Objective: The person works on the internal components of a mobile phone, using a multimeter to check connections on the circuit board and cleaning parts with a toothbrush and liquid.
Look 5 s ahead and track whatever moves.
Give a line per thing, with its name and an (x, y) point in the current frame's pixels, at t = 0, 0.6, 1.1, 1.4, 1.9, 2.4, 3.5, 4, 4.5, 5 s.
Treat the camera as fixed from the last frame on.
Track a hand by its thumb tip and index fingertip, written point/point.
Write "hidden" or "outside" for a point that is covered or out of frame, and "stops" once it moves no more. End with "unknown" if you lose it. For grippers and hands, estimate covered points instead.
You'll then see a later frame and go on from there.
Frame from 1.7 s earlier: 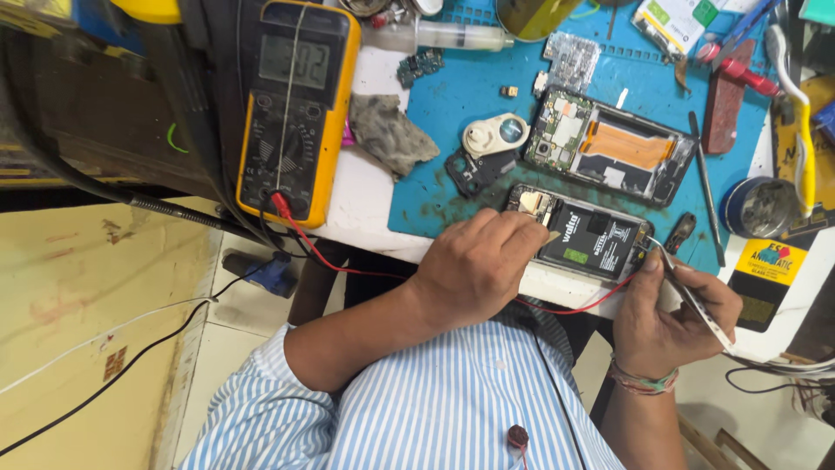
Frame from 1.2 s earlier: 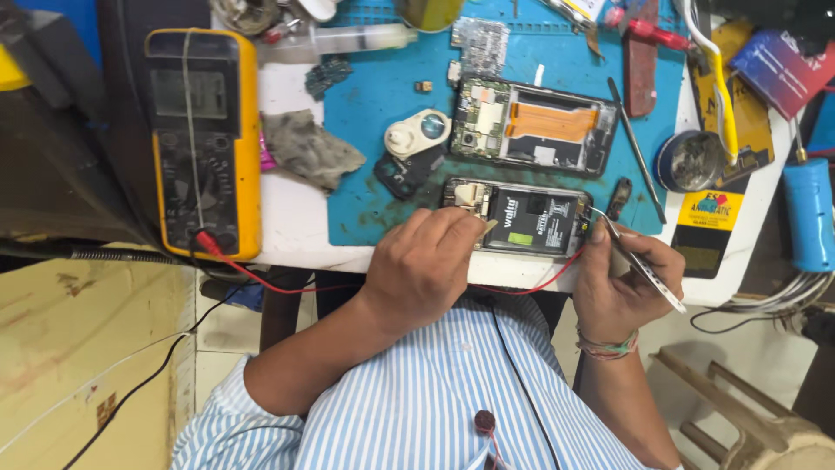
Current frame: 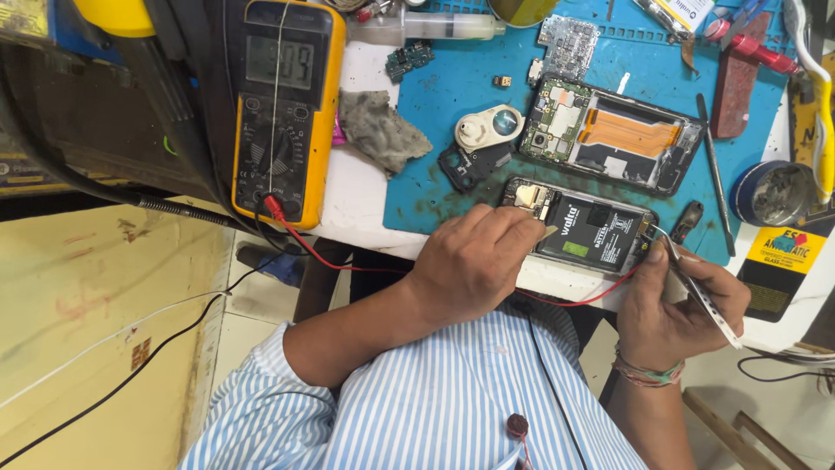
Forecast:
left hand: (528, 239)/(537, 225) (531, 237)/(540, 223) (528, 236)/(539, 223) (527, 235)/(540, 221) (526, 235)/(542, 219) (528, 233)/(543, 217) (548, 200)/(550, 191) stops

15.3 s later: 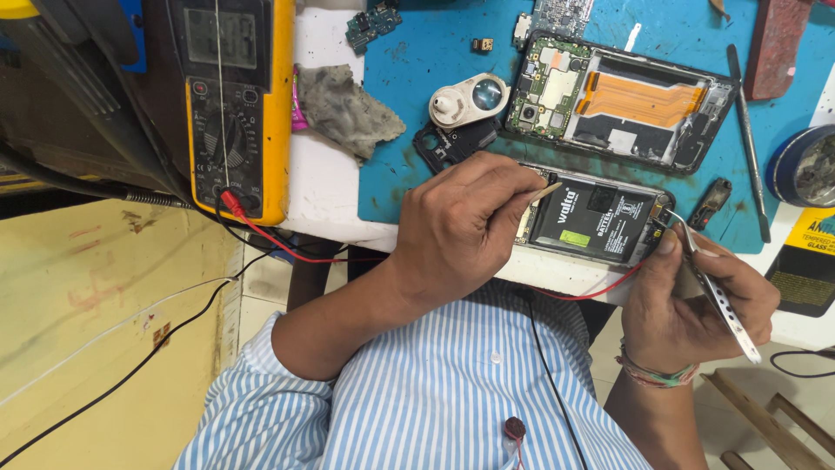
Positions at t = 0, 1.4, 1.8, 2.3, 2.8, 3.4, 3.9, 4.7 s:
metal tweezers: (712, 287) (713, 292) (713, 291) (717, 296) (721, 300) (714, 311) (712, 303) (720, 307)

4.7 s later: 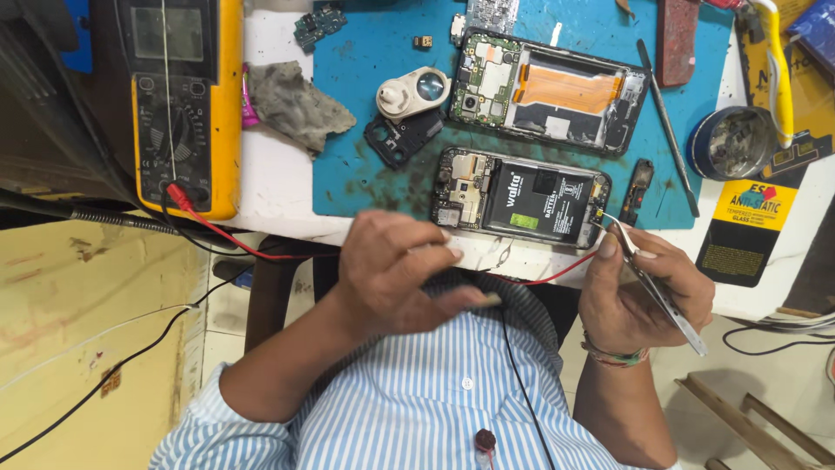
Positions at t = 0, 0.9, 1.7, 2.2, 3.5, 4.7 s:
metal tweezers: (655, 287) (645, 283) (639, 273) (642, 268) (636, 262) (641, 278)
yellow digital multimeter: (185, 101) (124, 122) (197, 130) (200, 135) (196, 140) (225, 132)
left hand: (485, 297)/(456, 248) (164, 165)/(116, 135) (225, 184)/(197, 153) (219, 196)/(210, 151) (204, 185)/(162, 181) (210, 153)/(186, 160)
right hand: (609, 236)/(656, 253) (601, 231)/(643, 250) (593, 223)/(630, 243) (597, 226)/(635, 244) (593, 224)/(629, 238) (595, 229)/(633, 250)

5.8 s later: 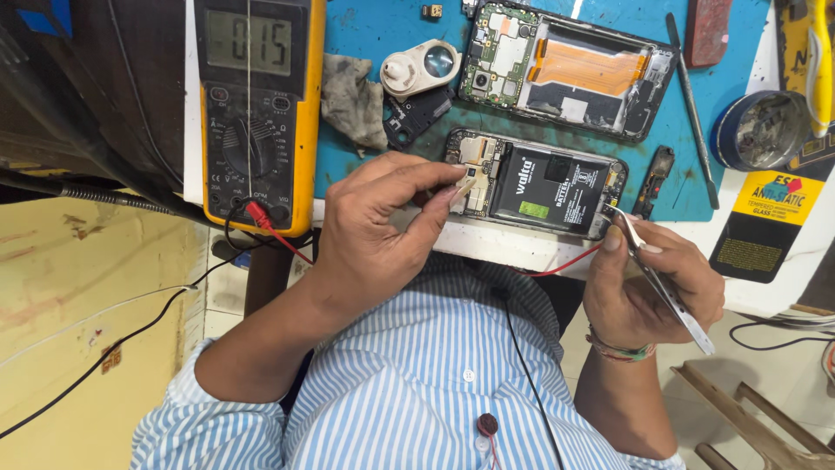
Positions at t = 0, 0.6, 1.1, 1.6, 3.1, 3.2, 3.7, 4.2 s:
metal tweezers: (660, 283) (667, 284) (685, 262) (673, 255) (674, 254) (676, 255) stops
left hand: (450, 195)/(458, 168) (462, 186)/(465, 174) (473, 214)/(496, 190) (477, 214)/(496, 190) (473, 216)/(494, 191) (476, 217)/(493, 192) (476, 217)/(493, 192) (470, 212)/(493, 191)
right hand: (614, 230)/(661, 244) (624, 230)/(670, 246) (642, 211)/(678, 233) (634, 206)/(666, 226) (636, 210)/(667, 228) (638, 212)/(669, 227) (636, 216)/(670, 227) (640, 210)/(673, 229)

